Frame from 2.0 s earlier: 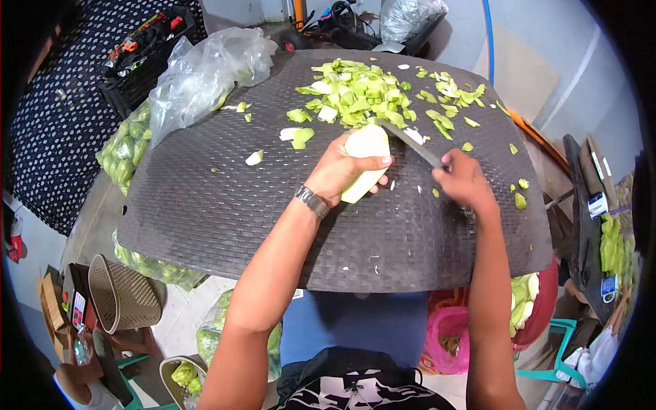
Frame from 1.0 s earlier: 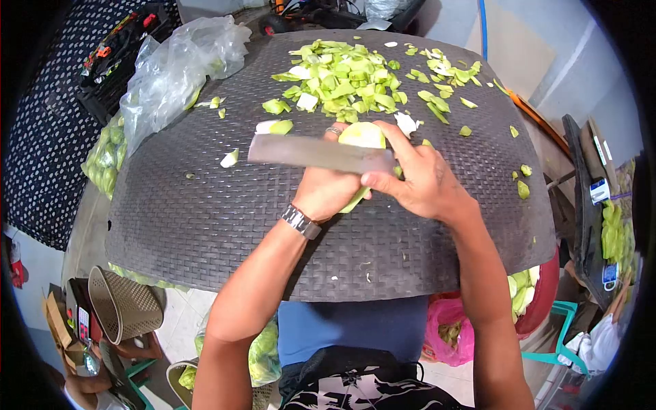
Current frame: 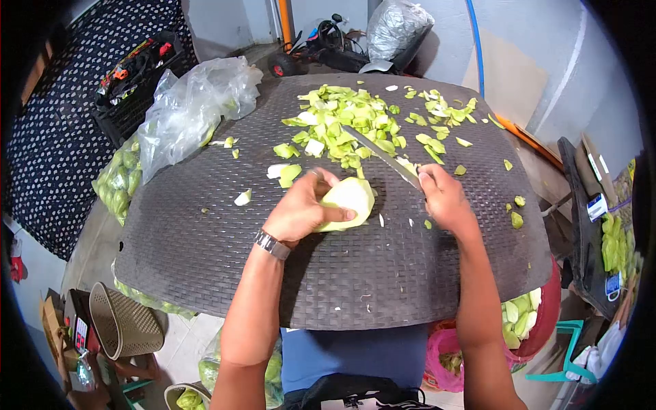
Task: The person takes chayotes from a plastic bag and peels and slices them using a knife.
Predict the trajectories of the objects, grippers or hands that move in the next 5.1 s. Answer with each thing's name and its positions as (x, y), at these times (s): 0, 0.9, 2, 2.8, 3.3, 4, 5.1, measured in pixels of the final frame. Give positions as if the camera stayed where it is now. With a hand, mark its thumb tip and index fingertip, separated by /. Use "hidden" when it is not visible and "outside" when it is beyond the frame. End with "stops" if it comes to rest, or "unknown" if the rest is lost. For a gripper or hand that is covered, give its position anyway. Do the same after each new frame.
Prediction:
kitchen knife with black handle: (400, 169) (378, 209) (354, 220) (356, 219) (350, 226) (353, 229) (325, 225)
peeled pale chayote: (346, 203) (299, 180) (280, 170) (291, 171) (289, 172) (295, 174) (273, 173)
left hand: (353, 215)/(341, 184) (277, 151)/(308, 157) (244, 146)/(287, 141) (258, 142)/(303, 142) (259, 144)/(300, 143) (269, 142)/(308, 148) (232, 158)/(271, 148)
right hand: (418, 171)/(421, 173) (378, 208)/(370, 175) (362, 236)/(350, 193) (363, 238)/(355, 197) (354, 243)/(346, 202) (355, 245)/(347, 208) (344, 250)/(330, 217)

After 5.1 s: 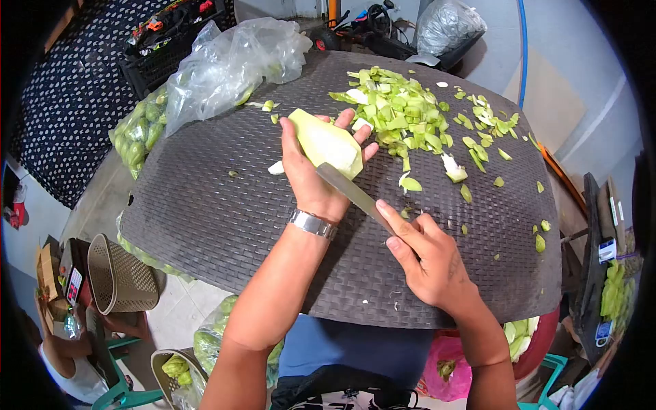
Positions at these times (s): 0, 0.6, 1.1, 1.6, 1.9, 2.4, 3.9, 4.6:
kitchen knife with black handle: (377, 212) (384, 205) (385, 205) (388, 205) (415, 209) (423, 208) (440, 210) (459, 204)
peeled pale chayote: (326, 146) (358, 164) (349, 158) (363, 164) (331, 153) (374, 158) (375, 172) (382, 177)
left hand: (282, 120)/(328, 118) (312, 140)/(364, 137) (301, 133)/(349, 131) (316, 132)/(356, 137) (289, 130)/(324, 127) (351, 121)/(375, 123) (366, 147)/(384, 149) (387, 172)/(393, 165)
right hand: (392, 243)/(384, 205) (398, 236)/(393, 196) (399, 241)/(397, 200) (409, 245)/(406, 210) (428, 237)/(426, 211) (423, 223)/(424, 181) (443, 201)/(426, 206) (461, 184)/(446, 186)

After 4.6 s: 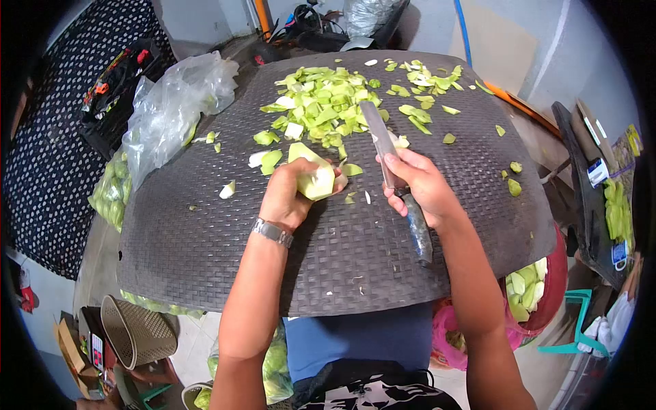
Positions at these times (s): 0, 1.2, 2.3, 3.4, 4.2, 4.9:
kitchen knife with black handle: (395, 174) (370, 165) (383, 179) (376, 176) (388, 184) (388, 184)
peeled pale chayote: (313, 172) (543, 226) hidden hidden hidden hidden
left hand: (314, 167)/(323, 158) (549, 231)/(538, 224) (264, 367)/(254, 364) (275, 385)/(272, 389) (270, 390)/(276, 385) (249, 386)/(247, 381)
right hand: (389, 155)/(377, 161) (373, 169)/(372, 172) (373, 183)/(373, 178) (369, 189)/(372, 170) (285, 381)/(270, 380) (287, 379)/(284, 373)

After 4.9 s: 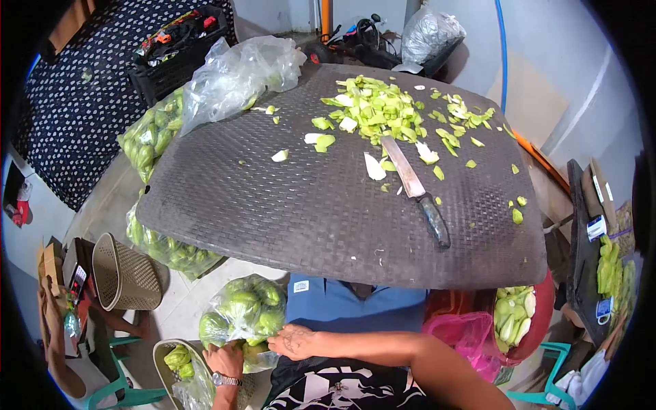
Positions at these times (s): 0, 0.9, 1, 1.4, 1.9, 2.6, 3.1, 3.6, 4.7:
kitchen knife with black handle: (414, 189) (414, 189) (414, 189) (414, 189) (414, 189) (416, 179) (456, 123) (380, 182) (404, 150)
green chayote: hidden hidden hidden (258, 341) (232, 330) (364, 155) (373, 156) (380, 158) (352, 149)
clear plastic bag of chayotes: (244, 318) (243, 318) (243, 319) (242, 320) (259, 320) stops
left hand: (236, 349)/(234, 343) (263, 340)/(254, 337) (262, 343)/(253, 342) (268, 349)/(248, 349) (225, 333)/(215, 325) (381, 159)/(372, 148) (388, 170)/(376, 149) (392, 173)/(382, 153) (341, 119)/(354, 128)
right hand: (276, 349)/(275, 342) (270, 348)/(273, 345) (273, 346)/(275, 345) (277, 351)/(276, 350) (246, 355)/(240, 310) (427, 198)/(434, 186) (431, 123)/(432, 112) (371, 195)/(392, 136) (411, 141)/(413, 160)

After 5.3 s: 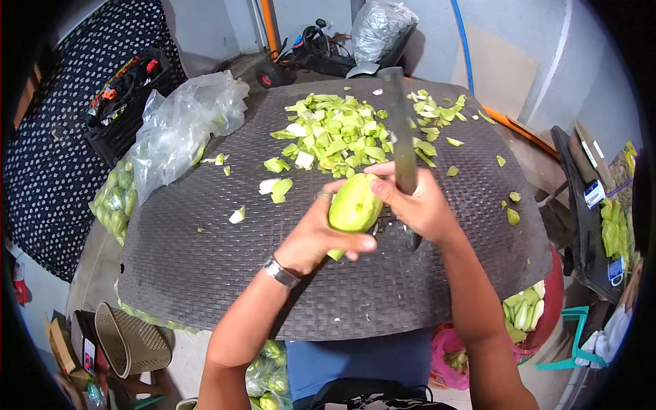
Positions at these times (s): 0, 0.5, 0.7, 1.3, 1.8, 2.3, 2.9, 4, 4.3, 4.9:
kitchen knife with black handle: (404, 159) (354, 220) (355, 217) (356, 207) (375, 165) (374, 164) (354, 210) (343, 217) (352, 214) (338, 206)
green chayote: (354, 208) (341, 192) (347, 196) (354, 216) (347, 205) (340, 205) (334, 203) (344, 220) (335, 218) (338, 217)
left hand: (370, 240)/(358, 189) (358, 218)/(333, 176) (364, 230)/(338, 181) (363, 246)/(352, 195) (365, 226)/(353, 191) (324, 193)/(349, 188) (307, 187)/(342, 183) (321, 187)/(355, 210) (308, 178)/(355, 197) (308, 183)/(346, 204)
right hand: (370, 183)/(367, 173) (338, 247)/(362, 159) (340, 241)/(362, 159) (357, 228)/(366, 175) (385, 173)/(404, 165) (384, 172)/(395, 170) (348, 229)/(371, 161) (341, 238)/(356, 172) (357, 237)/(362, 162) (354, 234)/(360, 168)

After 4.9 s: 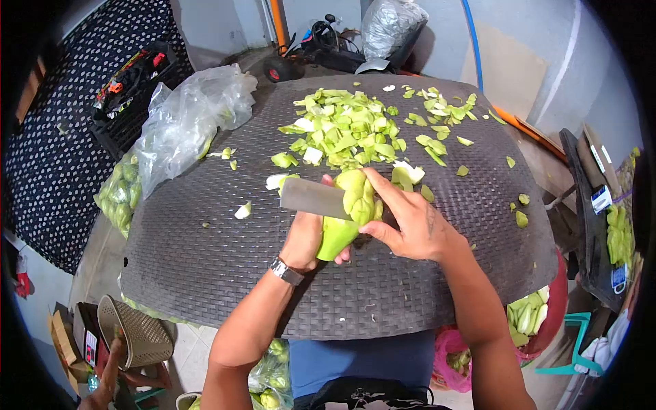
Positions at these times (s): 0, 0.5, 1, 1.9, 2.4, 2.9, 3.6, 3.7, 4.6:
kitchen knife with black handle: (346, 204) (351, 212) (372, 174) (364, 212) (391, 164) (398, 174) (354, 229) (353, 232) (364, 214)
green chayote: (346, 215) (353, 223) (368, 228) (363, 222) (343, 198) (359, 197) (340, 206) (341, 207) (354, 219)
left hand: (317, 179)/(355, 202) (338, 187)/(362, 208) (367, 206)/(371, 211) (379, 246)/(364, 198) (374, 215)/(343, 181) (328, 177)/(346, 179) (318, 180)/(350, 180) (316, 178)/(352, 179) (335, 187)/(361, 190)
right hand: (363, 233)/(370, 165) (357, 236)/(364, 167) (377, 190)/(381, 186) (362, 231)/(374, 201) (391, 179)/(412, 176) (380, 196)/(379, 189) (344, 257)/(365, 169) (344, 259)/(364, 169) (360, 243)/(376, 158)

